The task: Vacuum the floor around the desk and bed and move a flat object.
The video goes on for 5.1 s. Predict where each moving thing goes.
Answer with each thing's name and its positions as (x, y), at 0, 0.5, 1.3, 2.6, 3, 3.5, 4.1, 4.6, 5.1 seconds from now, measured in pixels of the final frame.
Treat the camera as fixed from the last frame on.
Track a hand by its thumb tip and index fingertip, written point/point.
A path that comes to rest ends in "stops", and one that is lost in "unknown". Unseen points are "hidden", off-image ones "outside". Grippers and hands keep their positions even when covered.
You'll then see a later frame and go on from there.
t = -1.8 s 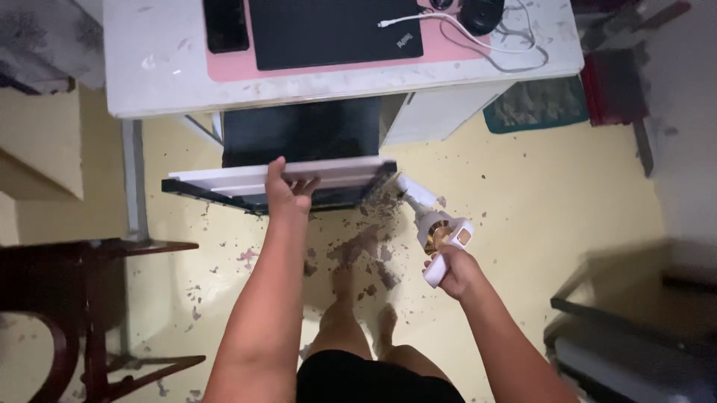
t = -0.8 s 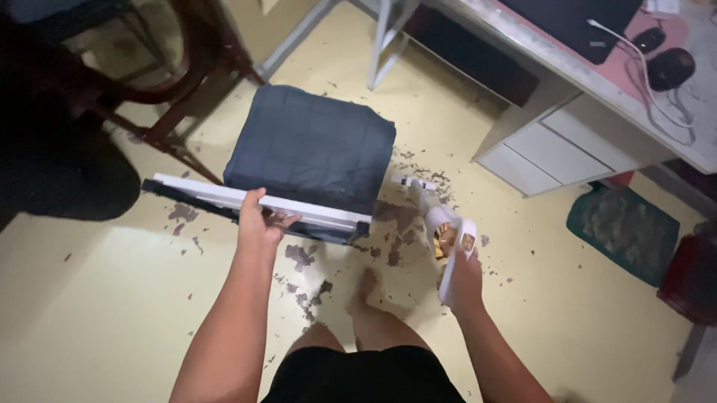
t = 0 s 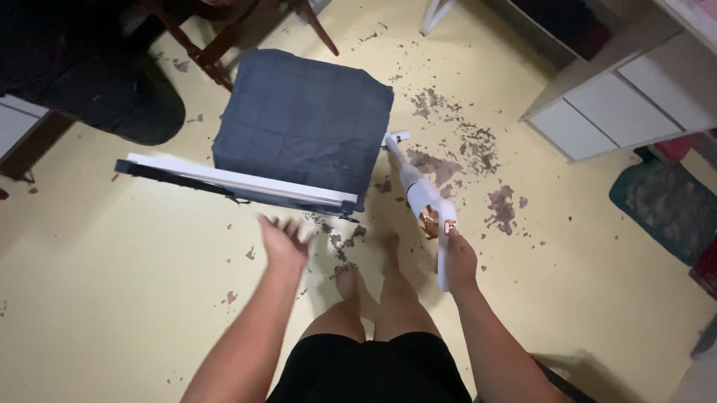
white stick vacuum cleaner: (421, 196) (456, 200) (517, 161) (473, 75) outside outside outside outside (452, 31)
left hand: (259, 217)/(277, 215) (385, 233)/(386, 239) (465, 189)/(463, 193) (396, 103)/(397, 110) (352, 109)/(356, 118) (386, 51)/(388, 62) (360, 139)/(359, 136) (354, 91)/(356, 102) (355, 97)/(355, 106)
right hand: (455, 231)/(441, 241) (488, 230)/(481, 248) (550, 191)/(541, 206) (501, 115)/(514, 117) (440, 0)/(443, 12) (447, 22)/(453, 31) outside outside (469, 57)/(470, 73)

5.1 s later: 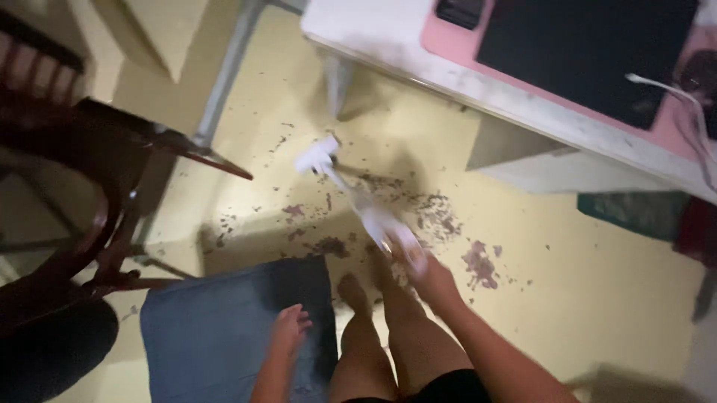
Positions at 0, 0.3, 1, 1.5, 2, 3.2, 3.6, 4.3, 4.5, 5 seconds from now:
white stick vacuum cleaner: (375, 221) (422, 270) (408, 149) (442, 206) (475, 184) (504, 306) (473, 262) (510, 386) outside (482, 399)
left hand: (298, 306)/(302, 306) (313, 290)/(316, 292) (318, 288)/(317, 293) (331, 265)/(329, 266) (346, 281)/(346, 287) (364, 300)/(357, 300) (359, 352)/(358, 351) (417, 402)/(412, 393) outside outside
right hand: (407, 263)/(413, 263) (447, 340)/(455, 342) (404, 177)/(414, 189) (452, 269)/(456, 266) (477, 223)/(477, 244) (520, 365)/(521, 367) (473, 310)/(480, 309) outside outside outside

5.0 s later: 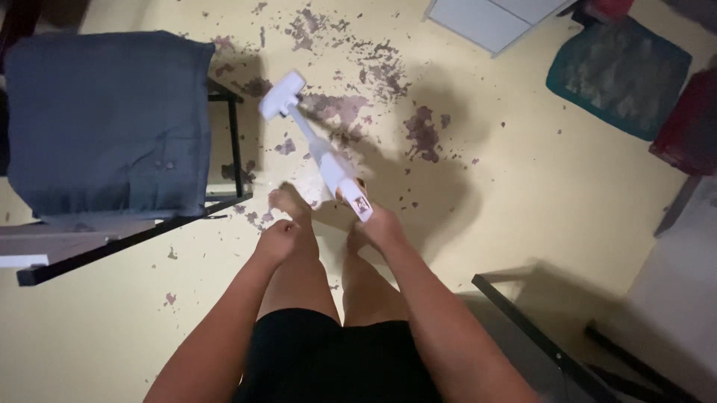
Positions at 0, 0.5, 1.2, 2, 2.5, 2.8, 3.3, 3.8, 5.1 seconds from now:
white stick vacuum cleaner: (332, 170) (454, 248) (408, 100) (460, 117) (446, 220) (462, 273) (544, 202) (455, 295) (444, 358)
left hand: (298, 225)/(293, 224) (336, 207)/(331, 204) (309, 123)/(307, 130) (342, 112)/(337, 114) (350, 137)/(342, 138) (375, 193)/(373, 188) (378, 239)/(369, 234) (396, 250)/(388, 241) (296, 288)/(294, 280)
right hand: (355, 226)/(361, 212) (499, 324)/(511, 319) (426, 150)/(446, 148) (450, 178)/(470, 177) (443, 284)/(464, 285) (459, 333)/(478, 344) (539, 254)/(561, 260) (480, 371)/(488, 354) outside

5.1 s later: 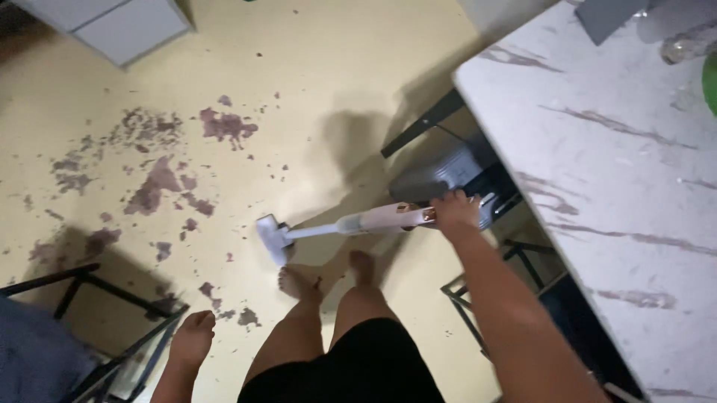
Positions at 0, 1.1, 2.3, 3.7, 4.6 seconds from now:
chair with blue seat cushion: (45, 353) (45, 353) (52, 342) (34, 103) (40, 119)
white stick vacuum cleaner: (373, 219) (388, 209) hidden (377, 206) (377, 206)
left hand: (209, 313)/(212, 311) (292, 308)/(284, 302) outside outside outside
right hand: (433, 219)/(436, 210) (429, 214)/(427, 191) outside outside outside

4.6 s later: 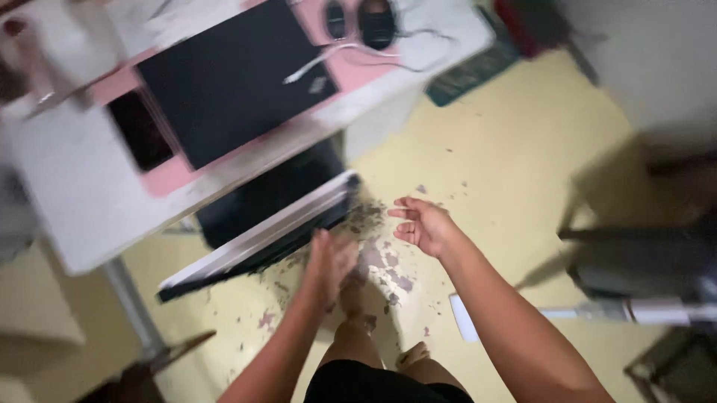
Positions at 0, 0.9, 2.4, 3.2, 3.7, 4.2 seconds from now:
white stick vacuum cleaner: (622, 312) (622, 312) (631, 306) (651, 389) outside outside
left hand: (320, 231)/(339, 234) (578, 370)/(566, 375) (690, 363)/(680, 363) outside outside outside
right hand: (411, 200)/(397, 202) outside outside outside outside outside

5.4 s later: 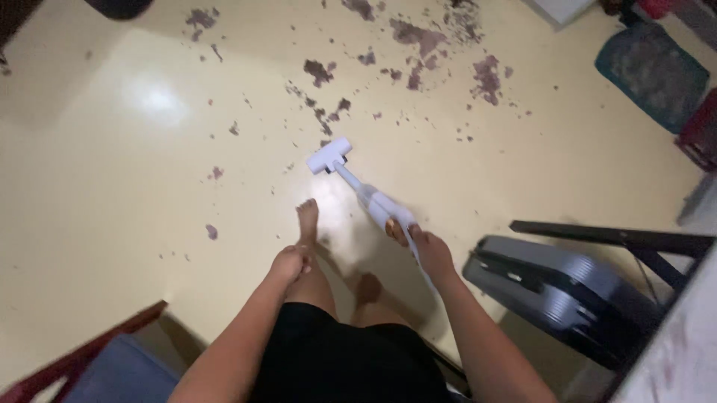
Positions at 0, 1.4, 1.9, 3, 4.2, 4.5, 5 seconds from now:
white stick vacuum cleaner: (381, 207) (448, 113) (465, 197) (566, 120) outside outside outside
left hand: (305, 250)/(309, 252) (335, 96)/(334, 107) (398, 108)/(398, 115) (552, 10)/(540, 22) (644, 63)/(623, 71) (628, 68)/(616, 74) (686, 33)/(667, 39)
right hand: (413, 224)/(409, 243) (443, 171)/(451, 160) (447, 250)/(462, 256) (544, 131)/(534, 152) (692, 199)/(687, 207) (713, 125)/(711, 157) outside

